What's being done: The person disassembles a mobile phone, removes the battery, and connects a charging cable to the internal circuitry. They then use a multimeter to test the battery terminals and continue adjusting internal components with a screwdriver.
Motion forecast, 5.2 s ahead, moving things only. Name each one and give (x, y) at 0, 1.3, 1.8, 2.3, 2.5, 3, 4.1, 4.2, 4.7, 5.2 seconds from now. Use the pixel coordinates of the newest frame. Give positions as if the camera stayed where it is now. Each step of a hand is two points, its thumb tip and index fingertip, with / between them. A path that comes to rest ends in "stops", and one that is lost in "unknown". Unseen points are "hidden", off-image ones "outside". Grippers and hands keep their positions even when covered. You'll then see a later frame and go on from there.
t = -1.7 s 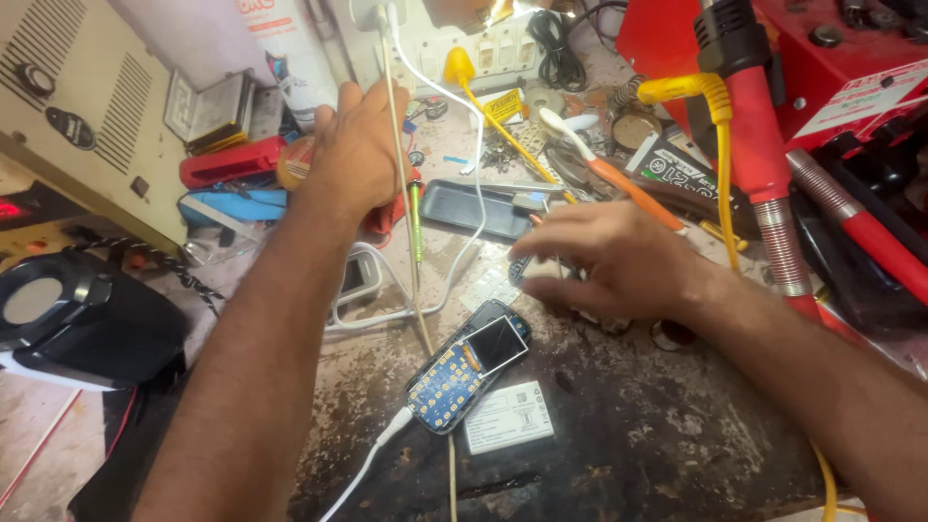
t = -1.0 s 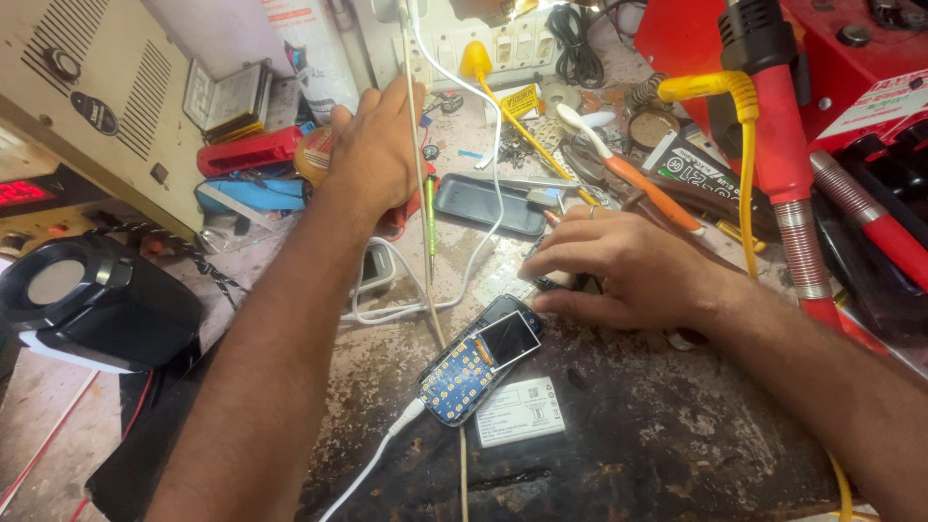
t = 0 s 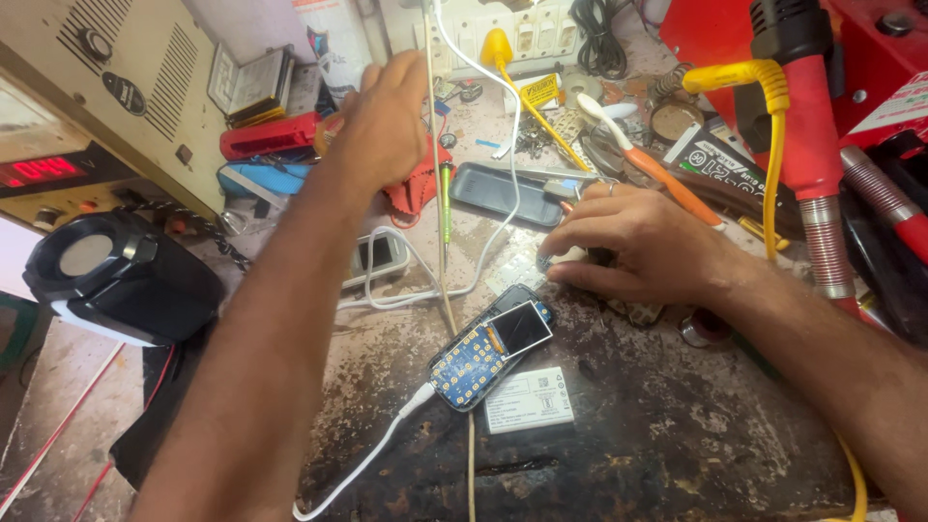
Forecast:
opened black keypad phone with blue circuit board: (492, 348) (492, 348) (492, 348) (492, 348) (492, 348) (492, 348) (492, 348) (492, 348) (492, 348) (504, 329)
red test lead: (157, 384) (157, 384) (157, 384) (37, 456) outside (458, 298) (405, 326) (411, 330) (464, 291) (315, 421)
black test lead: hidden outside outside outside outside (451, 287) (377, 228) (401, 246) (552, 359) (616, 380)
left hand: (407, 118)/(424, 58) (146, 521)/(174, 459) (226, 511)/(248, 465) (276, 452)/(306, 419) (297, 445)/(335, 417) (309, 243)/(344, 218) (349, 451)/(336, 408) outside/(405, 476) (410, 290)/(403, 292) (527, 365)/(471, 289)
right hand: (556, 278)/(551, 254) (555, 285)/(545, 259) (558, 286)/(548, 260) (550, 300)/(547, 284) (553, 325)/(537, 302) (558, 415)/(539, 430) (577, 264)/(566, 262) (567, 289)/(552, 268) (558, 265)/(544, 257) (548, 284)/(551, 269)

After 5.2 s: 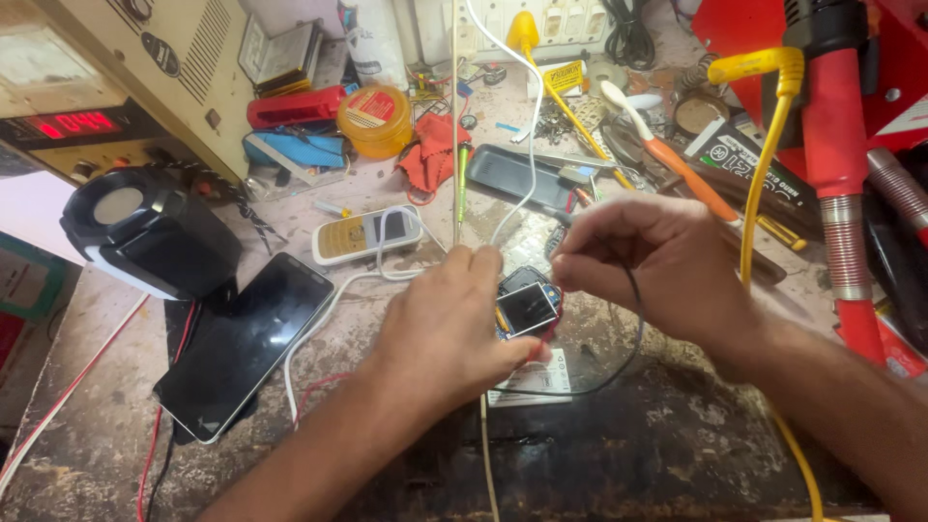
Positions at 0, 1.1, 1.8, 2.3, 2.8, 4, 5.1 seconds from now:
opened black keypad phone with blue circuit board: (515, 313) (446, 256) (481, 290) (471, 285) (468, 285) (445, 278) (445, 275)
white charging cable: (294, 413) (369, 476) (392, 486) (396, 483) (400, 482) (419, 480) (416, 474)
red test lead: (326, 381) (554, 390) (526, 424) (515, 424) (504, 421) (493, 424) (491, 421)
black test lead: (626, 365) (620, 431) (591, 447) (560, 447) (550, 446) (544, 449) (535, 442)
left hand: (536, 347)/(487, 269) (421, 212)/(496, 198) (447, 233)/(526, 229) (430, 230)/(508, 222) (429, 233)/(502, 221) (404, 233)/(464, 214) (400, 233)/(472, 207)
right hand: (565, 268)/(569, 253) (589, 256)/(595, 282) (542, 321)/(534, 280) (528, 328)/(512, 293) (513, 336)/(493, 311) (488, 339)/(471, 306) (498, 337)/(478, 303)

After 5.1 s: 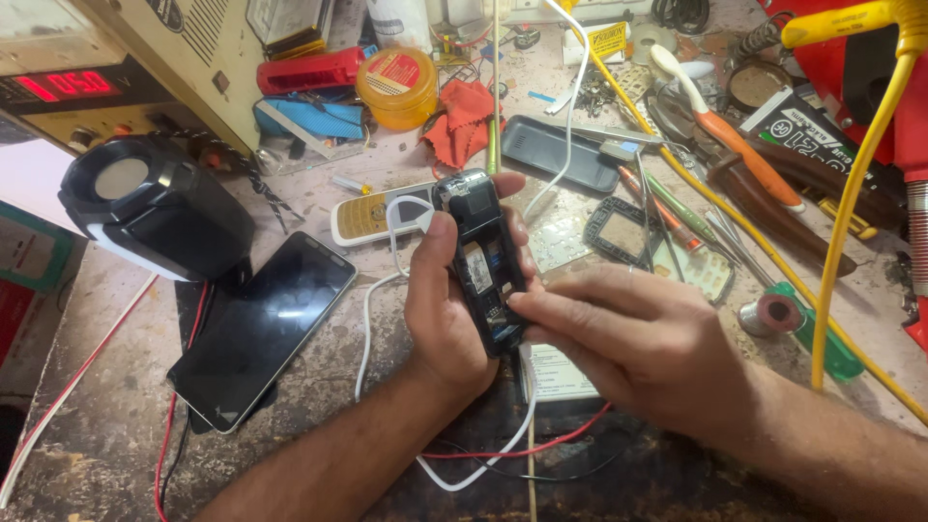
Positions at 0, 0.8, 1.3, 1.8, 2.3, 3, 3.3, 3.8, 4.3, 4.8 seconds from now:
opened black keypad phone with blue circuit board: (480, 262) (483, 265) (476, 263) (475, 258) (471, 256) (484, 266) (504, 280) (524, 296) stops
red test lead: (551, 445) (544, 433) (548, 435) (554, 439) (567, 436) (549, 402) (547, 396) (549, 395) stops
black test lead: (602, 468) (588, 458) (588, 458) (602, 464) (607, 452) (670, 429) (646, 437) (645, 445) stops
left hand: (430, 215)/(510, 183) (431, 216)/(510, 186) (429, 212)/(499, 188) (425, 211)/(496, 180) (419, 208)/(491, 177) (424, 264)/(521, 180) (466, 320)/(557, 203) (472, 355)/(582, 235) (480, 354)/(584, 240) (477, 349)/(580, 236)
right hand: (542, 334)/(522, 297) (538, 316)/(536, 294) (533, 323)/(534, 296) (562, 316)/(524, 278) (581, 301)/(543, 265) (598, 300)/(578, 285) (574, 343)/(552, 316) (573, 353)/(556, 328) (573, 357)/(550, 327) (566, 350)/(549, 329)

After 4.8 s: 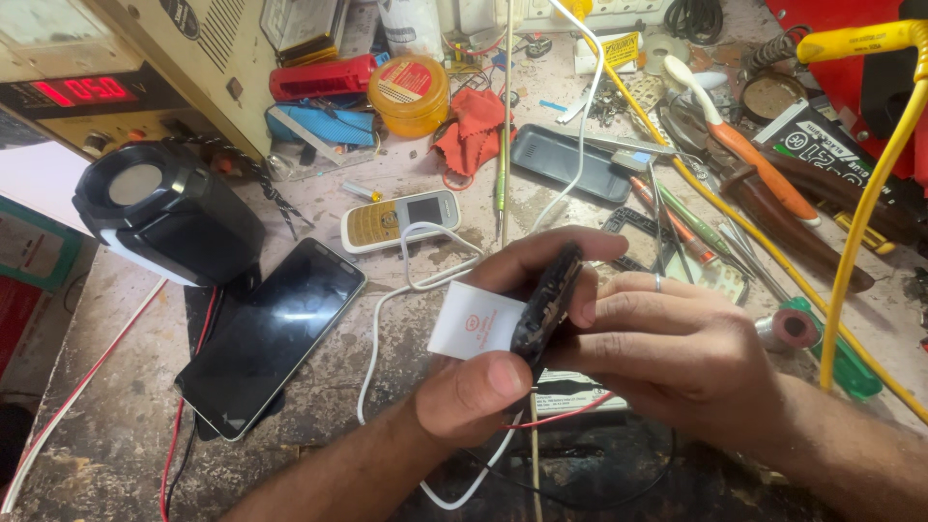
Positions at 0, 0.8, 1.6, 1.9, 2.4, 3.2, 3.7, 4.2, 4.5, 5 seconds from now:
opened black keypad phone with blue circuit board: (545, 310) (492, 288) (517, 261) (553, 228) (554, 233) (567, 214) (598, 195) (595, 202) (586, 204) (575, 211)
white charging cable: (450, 506) (451, 519) (545, 503) (597, 519) (635, 487) (660, 453) (676, 429) (680, 435) (682, 441) (677, 450)
red test lead: (566, 415) (571, 449) (583, 490) (591, 509) (602, 503) (597, 477) (593, 451) (593, 444) (595, 454) (592, 452)
black test lead: (657, 477) (618, 388) (572, 299) (732, 418) (736, 402) (735, 324) (744, 287) (749, 297) (749, 308) (748, 345)
left hand: (492, 372)/(595, 250) (443, 251)/(523, 210) (467, 208)/(490, 164) (523, 272)/(488, 134) (556, 255)/(477, 142) (545, 260)/(486, 175) (533, 233)/(483, 159) (523, 226)/(474, 160) (527, 228)/(480, 179) (545, 240)/(527, 211)
right hand: (577, 364)/(560, 344) (552, 380)/(545, 334) (565, 355)/(554, 302) (581, 325)/(572, 284) (599, 328)/(582, 282) (632, 293)/(604, 277) (663, 280)/(630, 276) (656, 284)/(623, 286) (647, 287)/(624, 279) (617, 303)/(591, 268)

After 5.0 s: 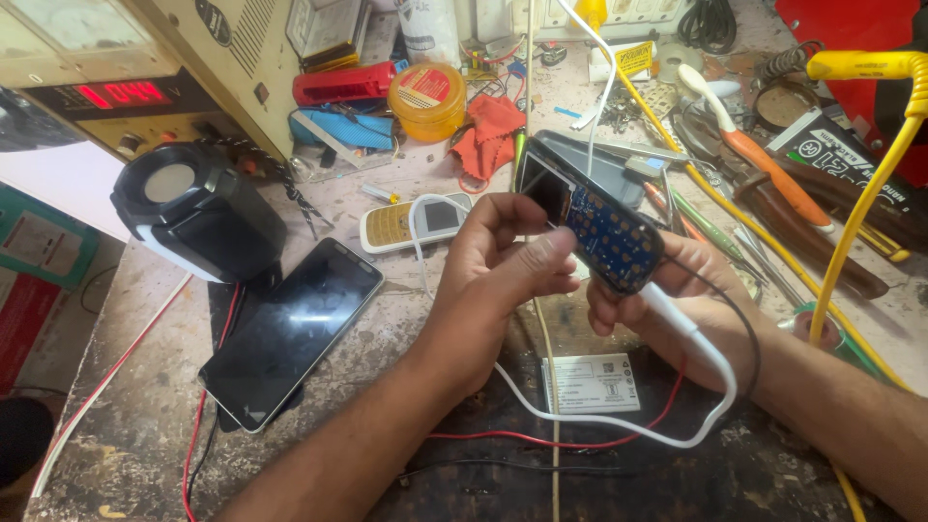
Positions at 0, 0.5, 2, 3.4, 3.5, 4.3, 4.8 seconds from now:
opened black keypad phone with blue circuit board: (589, 215) (564, 225) (555, 240) (589, 296) (589, 296) (595, 291) (594, 288)
white charging cable: (684, 444) (667, 457) (661, 460) (645, 406) stops
red test lead: (602, 445) (592, 440) (592, 439) (537, 441) stops
black test lead: (754, 345) (736, 384) (735, 391) (690, 398) stops
left hand: (559, 241)/(543, 215) (580, 266)/(551, 215) (569, 269)/(563, 220) (566, 372)/(549, 323) stops
right hand: (628, 303)/(603, 270) (599, 324)/(590, 282) (596, 329)/(583, 284) (608, 334)/(611, 299) (607, 338)/(613, 303) (600, 346)/(609, 313) (602, 346)/(608, 312)

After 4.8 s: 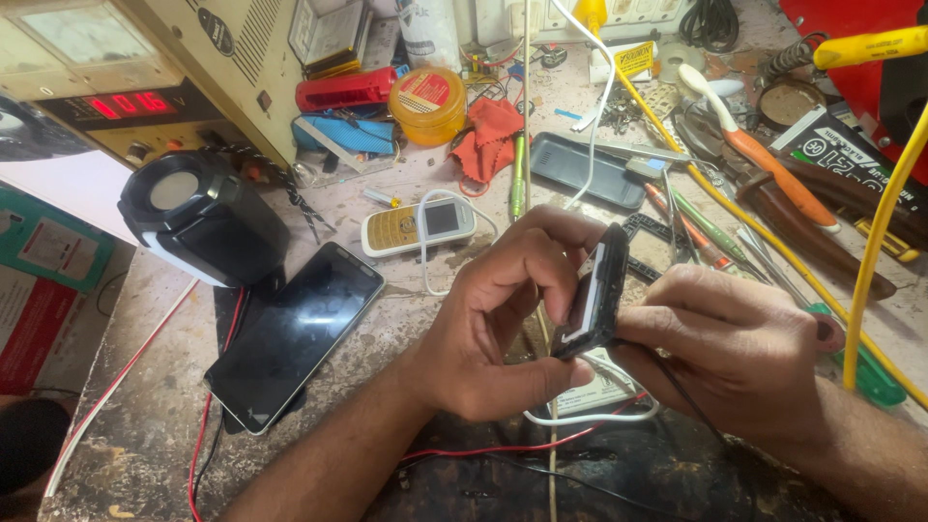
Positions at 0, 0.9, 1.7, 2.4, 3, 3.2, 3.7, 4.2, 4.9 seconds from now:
opened black keypad phone with blue circuit board: (594, 293) (587, 291) (591, 292) (589, 288) (588, 289) (596, 288) (582, 258) (563, 258) (587, 257)
white charging cable: (642, 418) (654, 424) (657, 426) (650, 426) (655, 425) (656, 430) (675, 467) (677, 487) (715, 499)
red test lead: (544, 447) (553, 444) (552, 445) (548, 446) (549, 445) (552, 446) (584, 452) (595, 457) (603, 458)
black test lead: (693, 406) (708, 401) (710, 404) (717, 401) (717, 402) (716, 404) (726, 407) (727, 401) (744, 401)
left hand: (571, 377)/(545, 332) (575, 381)/(549, 330) (578, 382)/(550, 332) (572, 377)/(544, 332) (576, 380)/(549, 330) (584, 381)/(549, 335) (593, 358)/(554, 298) (577, 321)/(546, 260) (588, 295)/(565, 251)
right hand: (604, 350)/(609, 316) (612, 338)/(614, 306) (612, 337)/(615, 312) (620, 342)/(606, 300) (623, 338)/(611, 298) (616, 340)/(609, 298) (615, 344)/(600, 303) (588, 387)/(595, 294) (599, 353)/(608, 296)

